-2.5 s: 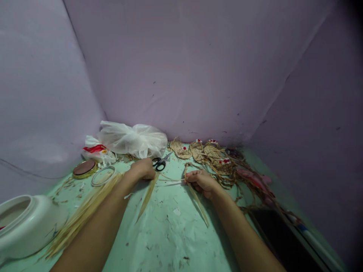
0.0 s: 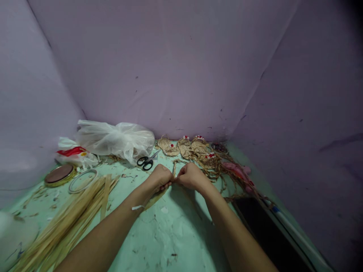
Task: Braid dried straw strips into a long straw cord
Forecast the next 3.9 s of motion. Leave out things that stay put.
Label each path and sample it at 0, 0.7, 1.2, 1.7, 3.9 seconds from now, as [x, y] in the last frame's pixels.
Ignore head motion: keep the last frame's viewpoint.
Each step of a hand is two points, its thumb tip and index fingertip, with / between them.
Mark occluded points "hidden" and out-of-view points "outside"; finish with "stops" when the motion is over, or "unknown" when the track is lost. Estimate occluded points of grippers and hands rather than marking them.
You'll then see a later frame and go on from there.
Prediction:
right hand: [179, 182]/[179, 184] [177, 172]/[178, 173] [175, 180]/[174, 181] [176, 180]/[174, 181] [174, 182]/[177, 185]

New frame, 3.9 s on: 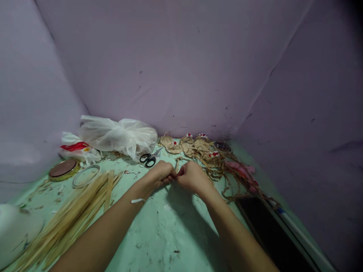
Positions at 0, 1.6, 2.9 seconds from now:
right hand: [177, 180]/[180, 182] [178, 179]/[176, 178] [178, 189]/[176, 194]

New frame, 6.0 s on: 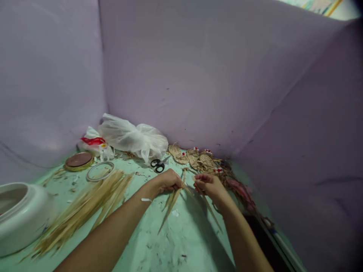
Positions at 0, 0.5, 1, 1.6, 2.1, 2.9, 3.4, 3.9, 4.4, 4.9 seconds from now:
dried straw strip: [209, 208] [206, 213] [206, 211] [201, 202] [206, 210] [207, 220] [207, 224] [207, 226] hidden hidden
left hand: [181, 186]/[176, 188] [185, 187]/[183, 189] [184, 186]/[182, 187] [184, 186]/[182, 187] [184, 186]/[183, 187] [185, 188]/[183, 189] [180, 189]/[180, 191] [185, 198]/[186, 198] [185, 189]/[185, 191] [181, 188]/[183, 190]
right hand: [194, 180]/[195, 178] [191, 188]/[188, 187] [189, 188]/[189, 189] [189, 191]/[188, 191] [188, 185]/[190, 187] [186, 186]/[189, 191] [185, 190]/[187, 192] [190, 192]/[189, 190] [186, 189]/[187, 191] [189, 189]/[186, 191]

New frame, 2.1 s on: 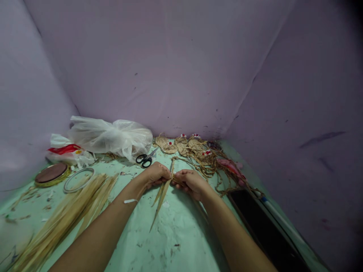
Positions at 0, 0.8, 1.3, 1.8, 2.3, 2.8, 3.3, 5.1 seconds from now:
dried straw strip: [192, 198] [194, 208] [194, 212] [193, 214] hidden hidden hidden hidden
left hand: [171, 177]/[170, 178] [172, 179]/[171, 180] [167, 181]/[168, 183] [173, 189]/[174, 189] [172, 180]/[173, 182] [168, 180]/[171, 181] [171, 179]/[172, 179] [171, 176]/[170, 175]

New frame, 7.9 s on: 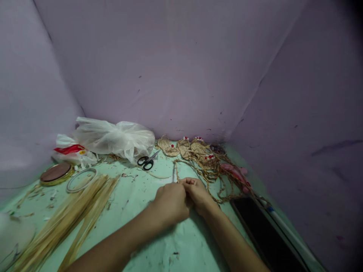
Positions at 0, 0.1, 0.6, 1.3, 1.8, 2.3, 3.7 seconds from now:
left hand: [183, 204]/[183, 202] [177, 187]/[175, 190] [175, 190]/[175, 193] [176, 190]/[174, 190] [175, 190]/[176, 191] [173, 192]/[173, 194] [176, 194]/[174, 195]
right hand: [179, 186]/[181, 187] [180, 187]/[181, 189] [179, 191]/[178, 194] [179, 196]/[178, 199] [177, 190]/[180, 192] [179, 192]/[180, 194] [182, 199]/[179, 201]

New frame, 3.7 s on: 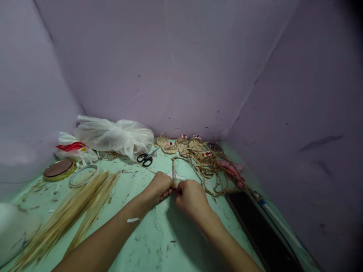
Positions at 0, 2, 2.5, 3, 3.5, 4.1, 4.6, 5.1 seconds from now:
dried straw strip: hidden [162, 183] [123, 189] [191, 184] [188, 200] [190, 213] [189, 231] [192, 234]
dried straw strip: hidden [156, 196] [114, 211] [106, 200] stops
right hand: [179, 193]/[177, 195] [140, 159]/[141, 156] [129, 161]/[128, 160] [171, 161]/[174, 159] [179, 186]/[180, 185] [175, 186]/[174, 190] [175, 187]/[176, 191] [177, 188]/[178, 190]

